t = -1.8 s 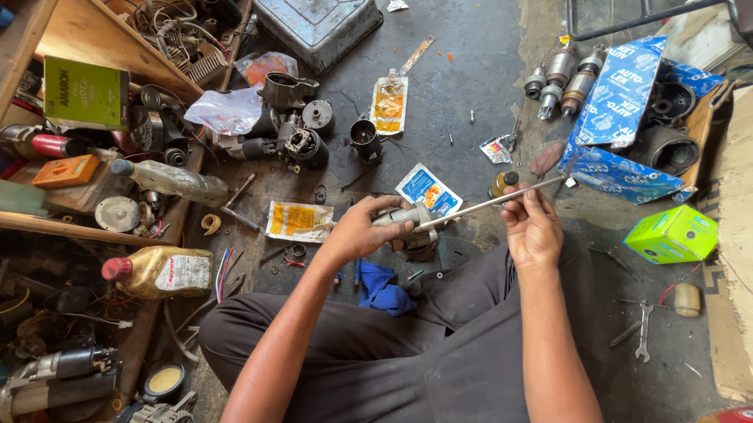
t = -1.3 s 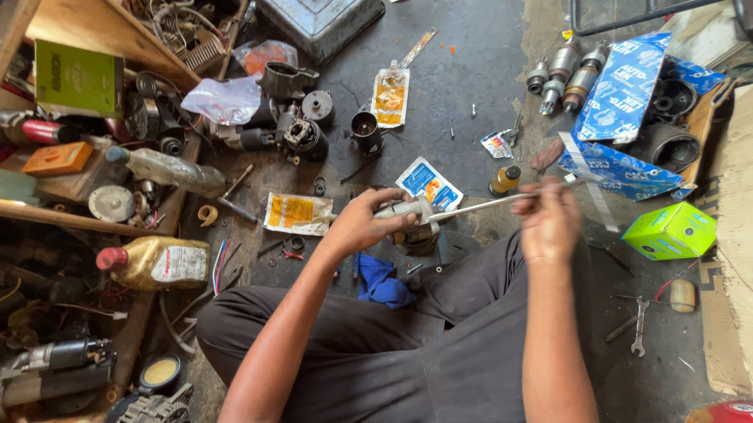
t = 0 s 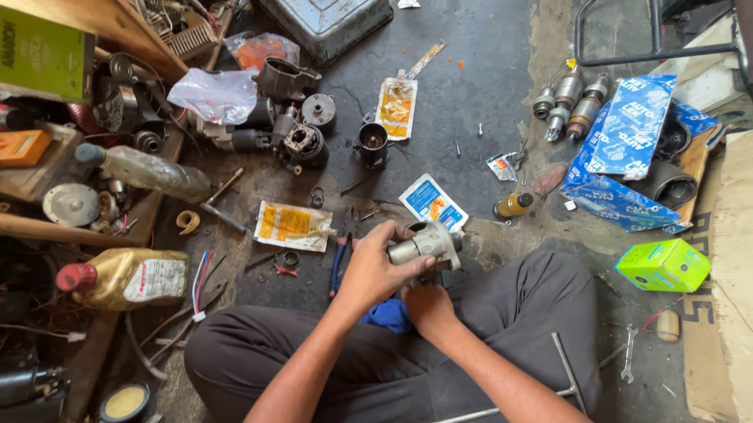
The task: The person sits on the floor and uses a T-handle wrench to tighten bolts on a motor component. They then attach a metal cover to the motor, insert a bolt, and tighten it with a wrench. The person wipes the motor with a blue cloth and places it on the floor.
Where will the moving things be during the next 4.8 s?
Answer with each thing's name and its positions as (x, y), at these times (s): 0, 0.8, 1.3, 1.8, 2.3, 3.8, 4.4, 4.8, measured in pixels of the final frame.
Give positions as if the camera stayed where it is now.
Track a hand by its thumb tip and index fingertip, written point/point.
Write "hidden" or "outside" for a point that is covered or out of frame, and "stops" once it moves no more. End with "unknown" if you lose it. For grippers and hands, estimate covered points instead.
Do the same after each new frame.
T-handle socket wrench: (518, 404) (518, 404) hidden hidden hidden hidden (536, 372) (596, 249)
left hand: (429, 263)/(409, 239) (430, 256)/(406, 238) (426, 255)/(401, 237) (427, 259)/(401, 241) (430, 263)/(405, 239) (435, 271)/(433, 236) (438, 268)/(433, 229) (439, 265)/(435, 228)
right hand: (413, 296)/(414, 296) (411, 286)/(412, 288) (475, 273)/(471, 259) (447, 228)/(442, 222) (442, 234)/(431, 229) unknown

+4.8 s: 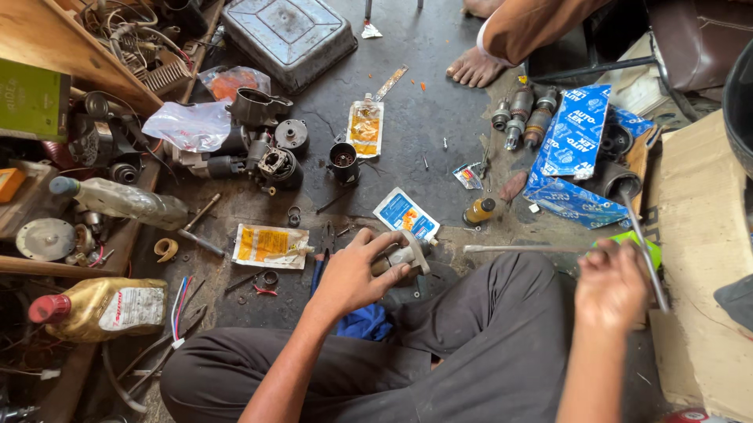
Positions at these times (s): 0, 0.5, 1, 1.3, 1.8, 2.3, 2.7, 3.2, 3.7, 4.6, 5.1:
T-handle socket wrench: (553, 249) (484, 227) (474, 222) (471, 218) (472, 219) (470, 219) stops
left hand: (406, 271)/(401, 237) (407, 270)/(397, 235) (405, 270)/(390, 233) (405, 269)/(387, 241) (407, 270)/(382, 246) (408, 272)/(382, 248) (408, 272)/(382, 247) (408, 272)/(382, 247) (410, 274)/(385, 245) (410, 274)/(391, 245) (411, 276)/(391, 238)
right hand: (626, 252)/(621, 245) (537, 210)/(533, 202) (527, 202)/(522, 195) (520, 199)/(514, 191) (507, 205)/(499, 197) (504, 201)/(500, 201) (500, 207)/(494, 202) (499, 209)/(492, 199) (493, 200)/(493, 205) (493, 205)/(495, 201) (508, 199)/(546, 188)

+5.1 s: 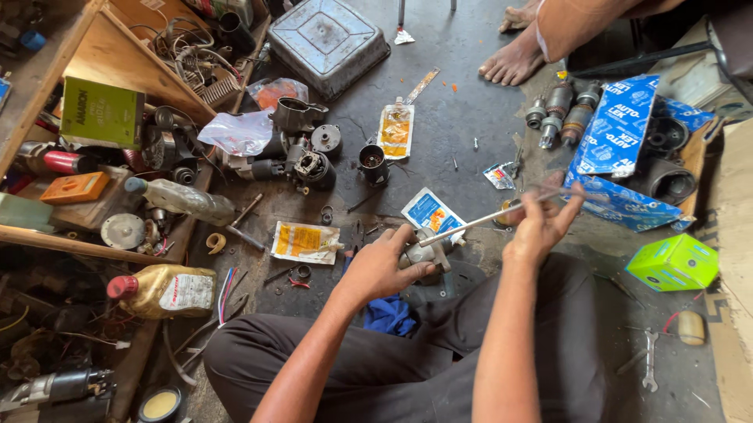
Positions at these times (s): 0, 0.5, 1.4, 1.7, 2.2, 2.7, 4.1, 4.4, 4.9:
T-handle socket wrench: (492, 216) (497, 226) (500, 221) (504, 214) (502, 218) (506, 229) (502, 220) (497, 229) (492, 225)
left hand: (432, 269)/(413, 233) (430, 278)/(413, 234) (414, 270)/(414, 239) stops
right hand: (536, 194)/(577, 182) (552, 188)/(550, 181) (568, 179)/(560, 193) (588, 181)/(572, 183) (579, 174)/(567, 188) (583, 195)/(566, 193) (583, 180)/(562, 200) (562, 192)/(563, 220) (550, 191)/(557, 212)

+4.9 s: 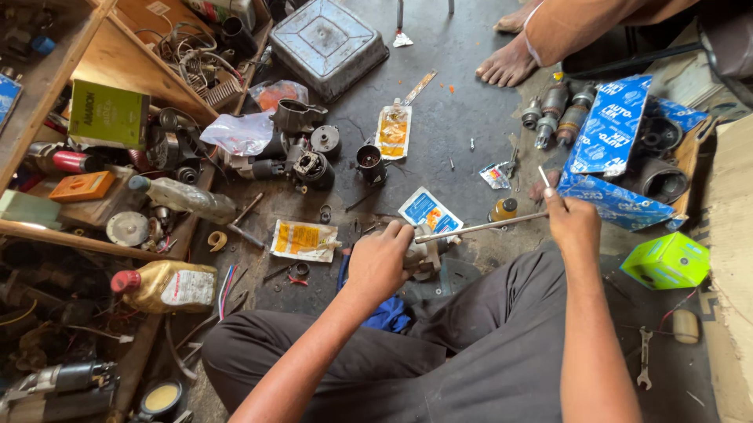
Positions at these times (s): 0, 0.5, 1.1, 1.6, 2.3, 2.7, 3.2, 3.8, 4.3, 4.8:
T-handle socket wrench: (489, 226) (531, 231) (512, 241) (509, 234) (502, 239) (497, 226) (499, 227) (496, 230) (504, 234) (509, 230)
left hand: (410, 270)/(407, 239) (412, 271)/(412, 232) (433, 275)/(410, 233) (426, 274)/(409, 234) (425, 274)/(408, 232) (428, 268)/(411, 229) (425, 269)/(408, 230) (426, 270)/(407, 230) (426, 268)/(414, 230) (423, 263)/(409, 235)
right hand: (546, 192)/(554, 213) (613, 195)/(605, 215) (598, 210)/(570, 221) (584, 192)/(568, 204) (602, 210)/(570, 223) (555, 209)/(574, 193) (549, 216)/(542, 208) (537, 219)/(533, 215) (549, 219)/(580, 203) (582, 189)/(574, 208)

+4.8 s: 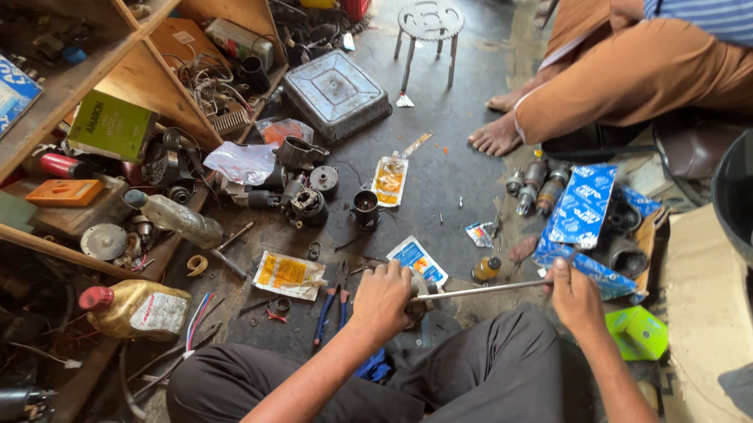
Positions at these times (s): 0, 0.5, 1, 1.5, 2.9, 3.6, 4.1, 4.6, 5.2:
T-handle socket wrench: (491, 290) (492, 299) (493, 309) (493, 311) (495, 322) (485, 324) (485, 328) (491, 314) (501, 319)
left hand: (412, 311)/(401, 281) (401, 312)/(404, 283) (401, 317)/(407, 287) (393, 313)/(405, 287) (400, 311)/(408, 288) (397, 320)/(412, 287) (398, 314)/(411, 287) (397, 308)/(410, 285) (414, 316)/(410, 288)
right hand: (559, 261)/(550, 278) (557, 262)/(553, 296) (554, 326)/(552, 295) (533, 307)/(544, 315) (544, 322)/(557, 332) (525, 331)/(537, 341) (525, 332)/(537, 344) (535, 312)/(555, 330) (550, 333)/(561, 337)

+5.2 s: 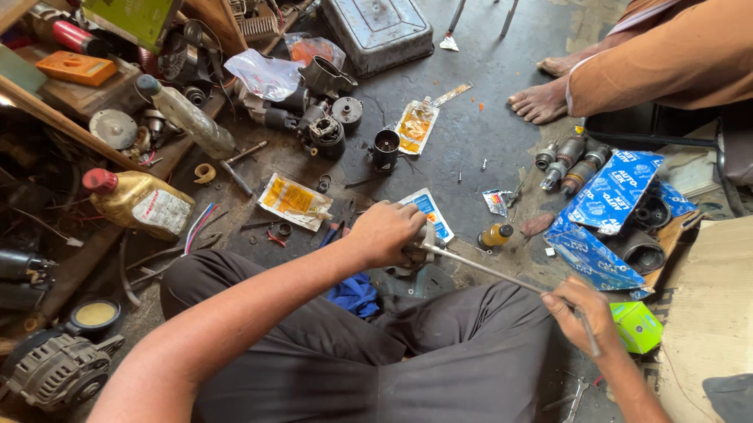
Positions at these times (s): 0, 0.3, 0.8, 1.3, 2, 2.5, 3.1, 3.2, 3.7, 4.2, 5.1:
T-handle socket wrench: (499, 275) (498, 275) (484, 263) (483, 270) (487, 264) (514, 260) (496, 256) (497, 254) (494, 248) (503, 251) (501, 251)
left hand: (413, 254)/(415, 226) (408, 254)/(415, 224) (405, 254)/(413, 228) (397, 249)/(422, 220) (396, 252)/(422, 222) (414, 259)/(437, 194) (419, 261)/(439, 196) (415, 262)/(439, 196) (412, 255)/(442, 209) (405, 248)/(442, 223) (400, 247)/(412, 223)
right hand: (545, 296)/(555, 303) (538, 291)/(552, 295) (520, 283)/(530, 284) (528, 281)/(539, 296) (538, 273)/(552, 293) (553, 281)/(561, 288) (534, 273)/(541, 273) (532, 274)/(544, 272) (527, 262)/(539, 263) (535, 254)/(542, 274) (539, 251)/(538, 269)

